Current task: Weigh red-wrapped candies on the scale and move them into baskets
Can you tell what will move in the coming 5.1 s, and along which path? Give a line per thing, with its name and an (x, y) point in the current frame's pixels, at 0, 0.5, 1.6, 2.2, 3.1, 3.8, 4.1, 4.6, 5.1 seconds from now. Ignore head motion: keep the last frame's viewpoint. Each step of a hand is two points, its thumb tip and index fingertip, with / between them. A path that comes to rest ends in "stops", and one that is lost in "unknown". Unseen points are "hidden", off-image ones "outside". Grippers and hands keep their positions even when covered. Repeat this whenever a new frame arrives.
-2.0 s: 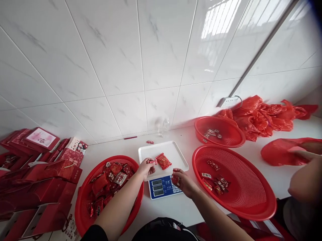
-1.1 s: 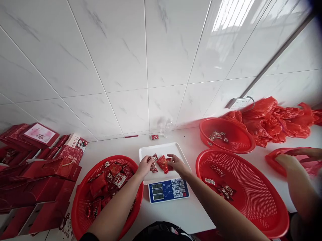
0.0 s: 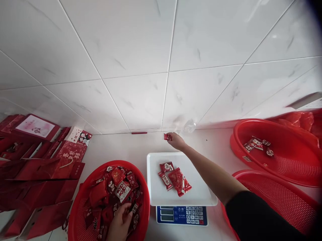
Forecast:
small red wrapped candy: (168, 137) (180, 174) stops
left hand: (132, 210)/(131, 205) (132, 227)/(134, 208) outside/(164, 231) outside/(143, 212) outside/(125, 222) (124, 224)/(125, 211) (125, 225)/(125, 213) (124, 225)/(127, 216) (144, 232)/(145, 213)
right hand: (170, 141)/(167, 135) (182, 195)/(177, 182) (167, 236)/(164, 222) (192, 221)/(187, 207) (239, 220)/(237, 209) (222, 214)/(215, 200) (242, 216)/(253, 202) (194, 191)/(198, 176) (176, 188)/(168, 181)

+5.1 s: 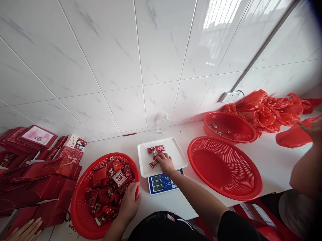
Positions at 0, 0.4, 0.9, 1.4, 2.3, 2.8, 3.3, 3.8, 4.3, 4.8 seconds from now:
large red candy packet: (160, 157) (170, 153) (192, 165) (219, 181) hidden hidden hidden hidden hidden hidden
handful of red wrapped candies: hidden hidden hidden hidden hidden hidden hidden (117, 183) (132, 176) (150, 168)
red candy with white label: hidden hidden hidden hidden hidden hidden hidden hidden (141, 173) (165, 156)
left hand: (140, 193)/(139, 183) (140, 197)/(140, 183) (138, 196)/(140, 183) (135, 202)/(133, 188) (130, 190)/(132, 180) (128, 184)/(124, 172) (128, 201)/(131, 184) (120, 183)/(119, 176) (138, 174)/(135, 172) (155, 164)/(152, 161)
right hand: (159, 161)/(154, 159) (171, 155)/(168, 153) (199, 160)/(200, 154) (152, 155)/(150, 150) (194, 163)/(195, 156) (179, 164)/(178, 158) (178, 167)/(176, 162) (176, 170)/(173, 167) (146, 180)/(145, 177) (158, 164)/(157, 166)

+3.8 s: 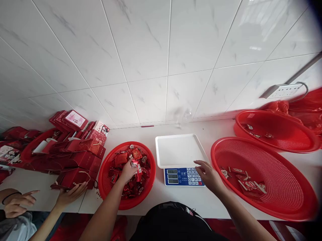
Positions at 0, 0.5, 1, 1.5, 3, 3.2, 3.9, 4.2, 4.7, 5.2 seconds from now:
handful of red wrapped candies: (136, 167) (151, 164) (168, 160) (164, 157) (158, 158) (161, 161) (172, 175) (167, 171) (172, 178) (152, 174)
red candy with white label: hidden (160, 163) (185, 150) stops
white and red candy packet: hidden hidden hidden hidden (176, 152) (174, 145) stops
small red wrapped candy: hidden hidden hidden hidden hidden hidden (173, 170) (185, 159) (177, 158) (177, 158)
left hand: (138, 168)/(137, 162) (157, 163)/(154, 161) (174, 157)/(171, 153) (171, 155)/(168, 153) (164, 154)/(162, 156) (170, 160)/(167, 162) (181, 179)/(179, 176) (173, 169)/(171, 169) (178, 180)/(176, 180) (152, 171)/(152, 174)
right hand: (196, 167)/(193, 163) (165, 170)/(163, 167) (178, 157)/(176, 159) (173, 160)/(171, 159) (180, 152)/(181, 152) (179, 154)/(178, 153) (176, 175)/(176, 173) (181, 161)/(181, 155) (176, 178)/(176, 177) (177, 179)/(178, 178)

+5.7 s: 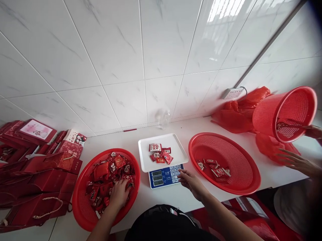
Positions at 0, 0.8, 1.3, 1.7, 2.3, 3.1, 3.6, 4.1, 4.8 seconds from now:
red candy with white label: (167, 151) (167, 151) (167, 151) (167, 151) (167, 150) (180, 141) hidden hidden hidden
white and red candy packet: (155, 147) (155, 147) (155, 147) (155, 147) (155, 147) (181, 143) (200, 153) (219, 163) (219, 163)
left hand: (127, 188)/(128, 181) (128, 190)/(131, 176) (129, 190)/(131, 177) (128, 191)/(131, 177) (129, 190)/(130, 179) (129, 190)/(131, 179) (129, 190)/(131, 179) (123, 197)/(126, 186) (132, 179)/(129, 164)
right hand: (179, 172)/(179, 171) (195, 168)/(195, 167) (202, 160)/(204, 160) (207, 156)/(209, 155) (154, 159)/(155, 148) (182, 142)/(180, 142) (202, 151)/(204, 145) (158, 156)/(154, 154) (208, 158)/(212, 152)

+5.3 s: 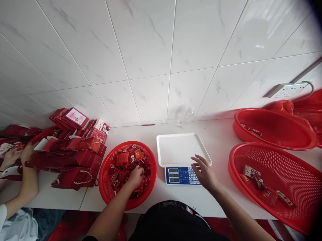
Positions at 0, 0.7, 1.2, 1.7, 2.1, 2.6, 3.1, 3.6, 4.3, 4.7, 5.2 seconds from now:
bunch of red wrapped candies: (141, 175) (163, 168) (179, 153) stops
large red candy packet: hidden hidden hidden hidden hidden (136, 152) (175, 159) (197, 157) (178, 146) stops
left hand: (143, 176)/(144, 176) (165, 158)/(161, 160) (175, 146)/(171, 143) (176, 160)/(176, 157) (143, 160)/(140, 149) (136, 154)/(135, 151) (170, 160)/(168, 162) (177, 160)/(178, 157) (144, 175)/(144, 169) (142, 181)/(144, 171) (139, 185)/(142, 171)
right hand: (193, 165)/(190, 159) (172, 162)/(171, 160) (194, 155)/(197, 154) (186, 161)/(186, 154) (186, 164)/(183, 159) (183, 167)/(181, 162) (181, 161)/(180, 164) (200, 157)/(201, 161) (194, 171)/(191, 169) (227, 177)/(228, 174) (219, 175)/(224, 172)

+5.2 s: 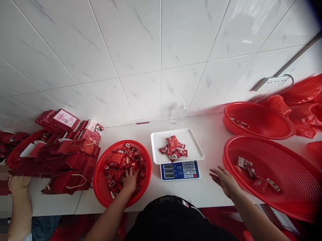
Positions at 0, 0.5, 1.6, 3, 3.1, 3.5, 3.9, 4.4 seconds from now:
handful of red wrapped candies: hidden hidden (131, 177) (128, 170) (127, 169) (120, 162) (123, 166) (127, 169)
left hand: (135, 184)/(138, 170) (139, 171)/(140, 160) (131, 178)/(132, 174) (128, 161)/(130, 160) (127, 161)/(130, 158) (118, 157)/(121, 151) (123, 160)/(124, 154) (128, 164)/(131, 158)
right hand: (211, 168)/(216, 165) (195, 170)/(194, 167) (192, 174)/(190, 171) (185, 172)/(183, 170) (186, 172)/(184, 170) (196, 170)/(194, 168) (196, 162)/(194, 157) (176, 152)/(176, 148)

